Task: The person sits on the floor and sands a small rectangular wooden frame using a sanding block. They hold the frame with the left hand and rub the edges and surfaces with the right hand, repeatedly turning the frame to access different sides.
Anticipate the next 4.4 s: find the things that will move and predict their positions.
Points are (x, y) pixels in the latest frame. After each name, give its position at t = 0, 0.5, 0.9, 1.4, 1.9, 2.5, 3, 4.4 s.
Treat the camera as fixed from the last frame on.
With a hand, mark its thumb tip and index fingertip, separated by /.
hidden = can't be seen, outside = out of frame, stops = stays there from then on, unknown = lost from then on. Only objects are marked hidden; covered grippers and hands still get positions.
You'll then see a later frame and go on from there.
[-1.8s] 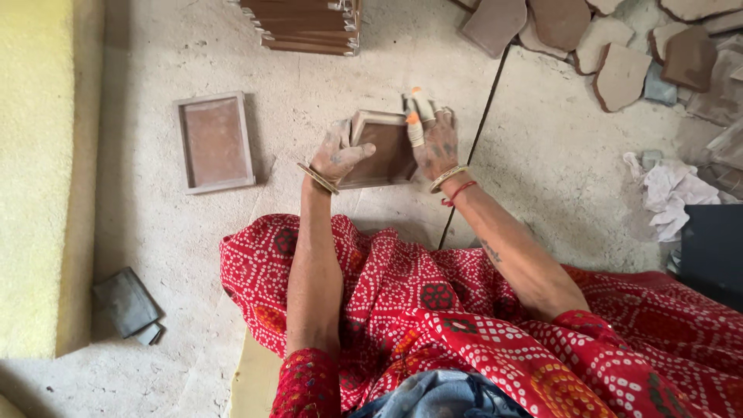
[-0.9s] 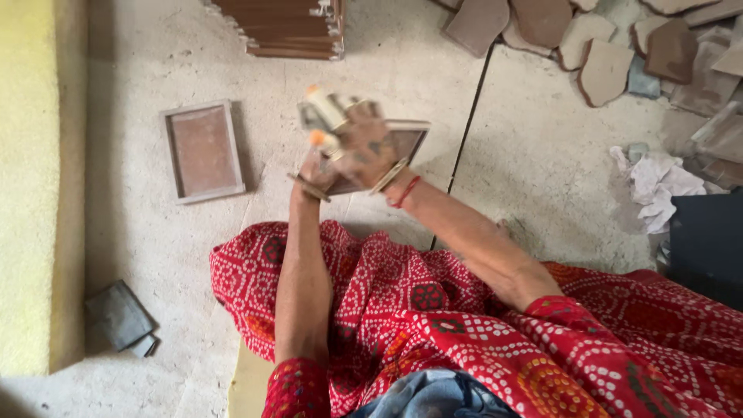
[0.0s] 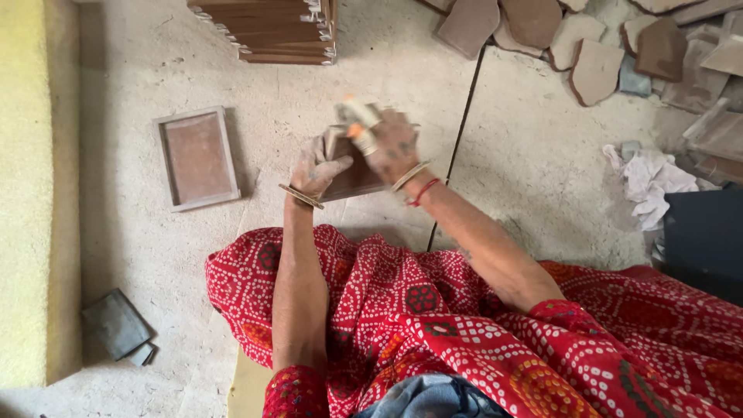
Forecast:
small rectangular wooden frame: (360, 163) (377, 150) (387, 149) (378, 147) (378, 146) (383, 147) (376, 160) (376, 157)
gray sanding block: (352, 116) (435, 96) (400, 85) (415, 102) (434, 118) (450, 118) (377, 117) (341, 124)
left hand: (352, 162)/(340, 142) (359, 158)/(344, 135) (382, 164)/(382, 135) (378, 144)/(368, 114) (369, 146)/(369, 118) (378, 149)/(377, 122) (373, 148)/(379, 128) (362, 150)/(363, 120)
right hand: (351, 131)/(356, 114) (446, 95)/(426, 88) (393, 105)/(402, 85) (413, 114)/(413, 89) (428, 123)/(435, 131) (442, 127)/(453, 97) (373, 142)/(377, 118) (344, 148)/(349, 108)

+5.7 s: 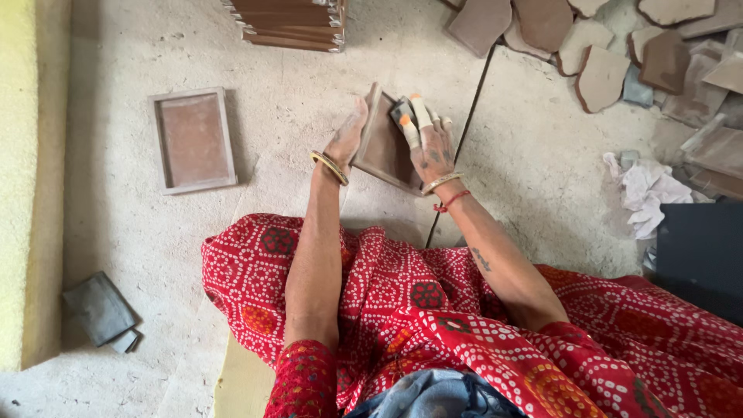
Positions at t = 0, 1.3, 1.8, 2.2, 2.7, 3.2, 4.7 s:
small rectangular wooden frame: (392, 142) (410, 154) (407, 148) (405, 150) (407, 156) (407, 160) (403, 162)
gray sanding block: (404, 115) (398, 94) (444, 115) (407, 103) (449, 147) (462, 172) (444, 173)
left hand: (366, 97)/(369, 95) (391, 158)/(392, 110) (393, 152)/(393, 103) (393, 154)/(385, 103) (370, 105)/(348, 93) (387, 166)/(347, 136) (385, 168)/(360, 132)
right hand: (406, 124)/(414, 98) (406, 101)/(408, 97) (448, 115)/(451, 108) (412, 98)/(417, 96) (455, 135)/(464, 115) (452, 166)/(462, 147) (432, 167)/(446, 156)

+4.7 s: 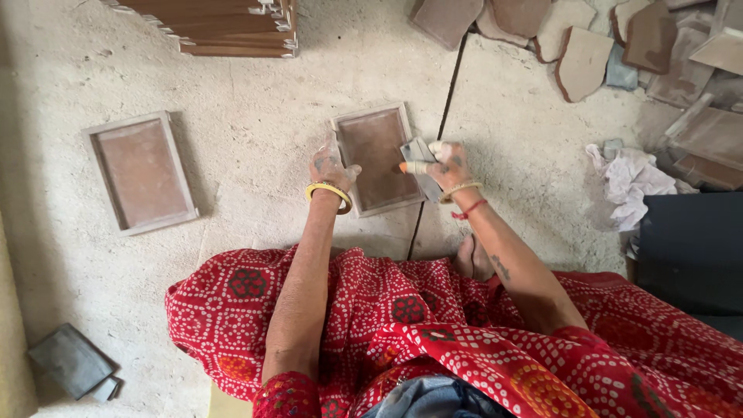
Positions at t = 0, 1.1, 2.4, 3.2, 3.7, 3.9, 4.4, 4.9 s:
small rectangular wooden frame: (378, 159) (379, 149) (374, 139) (359, 154) stops
gray sanding block: (423, 167) (433, 181) (441, 183) (437, 164) (416, 164) (409, 135) (420, 157) (423, 158)
left hand: (360, 168)/(329, 130) (369, 152)/(327, 119) (331, 122)/(331, 88) (315, 138)/(305, 107) (322, 130)/(307, 123) (321, 126)/(306, 120) (318, 126)/(307, 121) (318, 121)/(307, 117)
right hand: (409, 163)/(423, 148) (410, 178)/(430, 168) (421, 177)/(423, 171) (425, 160)/(426, 150) (404, 152)/(422, 143) (408, 116)/(417, 95) (412, 143)/(423, 131) (401, 147)/(424, 138)

